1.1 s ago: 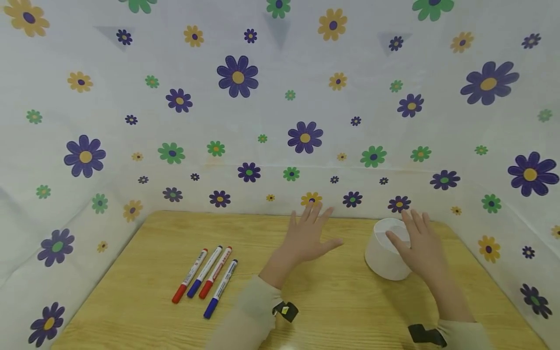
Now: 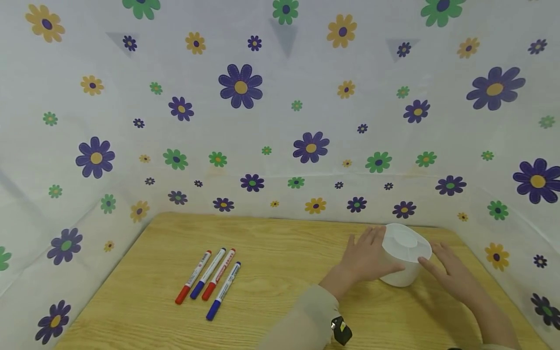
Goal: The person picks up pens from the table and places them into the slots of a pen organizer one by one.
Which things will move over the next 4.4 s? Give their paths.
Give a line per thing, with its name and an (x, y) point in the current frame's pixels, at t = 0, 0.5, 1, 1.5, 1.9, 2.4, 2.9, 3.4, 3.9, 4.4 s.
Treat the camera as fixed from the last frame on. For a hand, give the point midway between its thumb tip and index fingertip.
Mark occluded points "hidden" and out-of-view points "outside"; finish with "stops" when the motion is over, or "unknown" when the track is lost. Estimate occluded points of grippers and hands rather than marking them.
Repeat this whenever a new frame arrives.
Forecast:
white round pen organizer: (404, 254) (403, 250) (402, 251) (392, 252) (386, 251) (377, 250) (367, 249) (356, 249) (347, 249) (336, 249)
left hand: (392, 243) (390, 240) (391, 241) (383, 242) (375, 242) (367, 241) (358, 240) (347, 239) (339, 239) (327, 241)
right hand: (421, 247) (416, 248) (414, 250) (404, 250) (396, 248) (388, 247) (378, 246) (367, 245) (359, 244) (347, 244)

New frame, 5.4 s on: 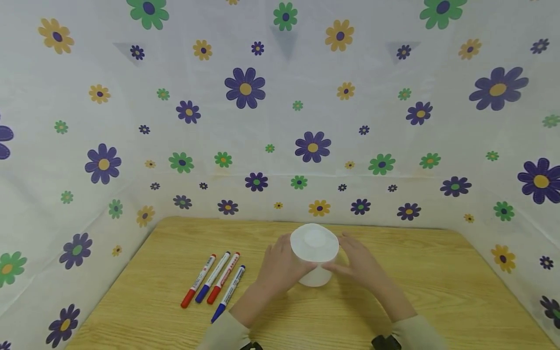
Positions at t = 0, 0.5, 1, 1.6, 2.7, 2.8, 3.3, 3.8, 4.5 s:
white round pen organizer: (314, 254) (302, 255) (296, 255) stops
blue-capped white marker: (228, 294) (228, 294) (228, 294) (228, 294) (230, 291) (229, 290) (237, 283) (246, 266) (247, 229)
left hand: (307, 246) (294, 248) (287, 245) (263, 248) (243, 269) (244, 268) (251, 257) (255, 243) (242, 218)
right hand: (327, 248) (315, 250) (310, 247) (310, 245) stops

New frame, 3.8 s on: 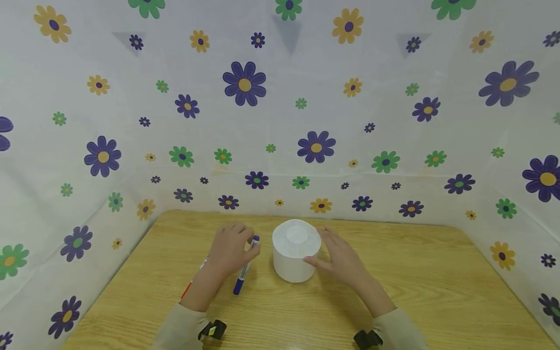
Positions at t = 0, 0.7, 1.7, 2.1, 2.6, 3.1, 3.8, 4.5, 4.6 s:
blue-capped white marker: (247, 264) (248, 228) (267, 228) (277, 233) stops
red-capped white marker: (222, 276) (222, 276) (222, 276) (222, 276) (222, 276) (222, 276) (224, 276) (228, 270) (230, 268)
left hand: (256, 242) (244, 219) (263, 225) (267, 227) (248, 232) (241, 244) (235, 259) (240, 252) (241, 250)

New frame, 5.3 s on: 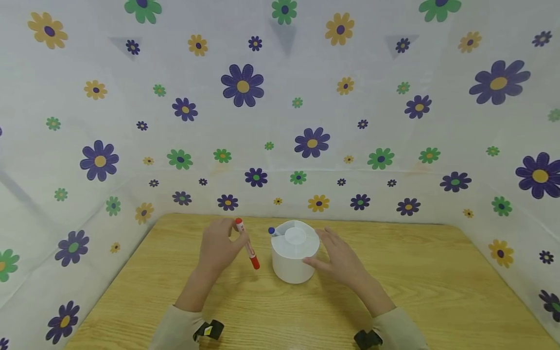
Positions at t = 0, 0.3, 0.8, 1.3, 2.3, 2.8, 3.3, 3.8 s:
red-capped white marker: (248, 243) (244, 228) (252, 220) (262, 227) (288, 246) stops
left hand: (244, 230) (240, 221) (244, 217) (254, 223) (250, 222) (239, 231) (231, 244) (226, 251)

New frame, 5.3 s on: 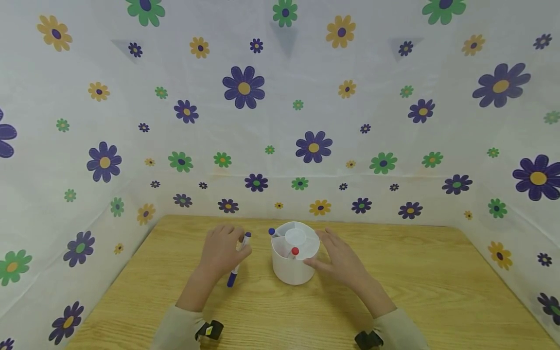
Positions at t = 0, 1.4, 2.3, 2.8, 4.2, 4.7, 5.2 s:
blue-capped white marker: (239, 260) (280, 238) (299, 257) (301, 253) stops
left hand: (247, 242) (273, 238) (294, 256) (270, 238) (220, 246) (215, 254) (223, 247)

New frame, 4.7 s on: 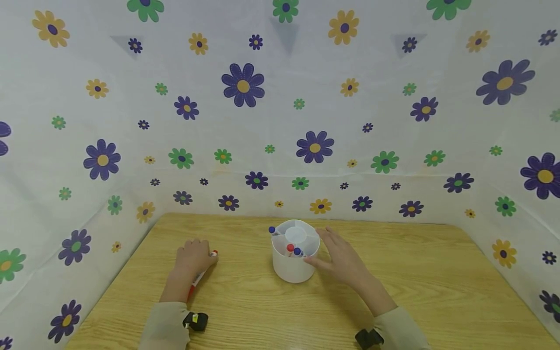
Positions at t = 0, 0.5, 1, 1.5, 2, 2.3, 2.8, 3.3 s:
red-capped white marker: (200, 277) (205, 272) (226, 257) (243, 243) (257, 233) (270, 224) (287, 213) (293, 216)
left hand: (214, 255) (221, 248) (234, 236) (246, 226) (252, 221) (263, 214) (280, 205) (289, 207)

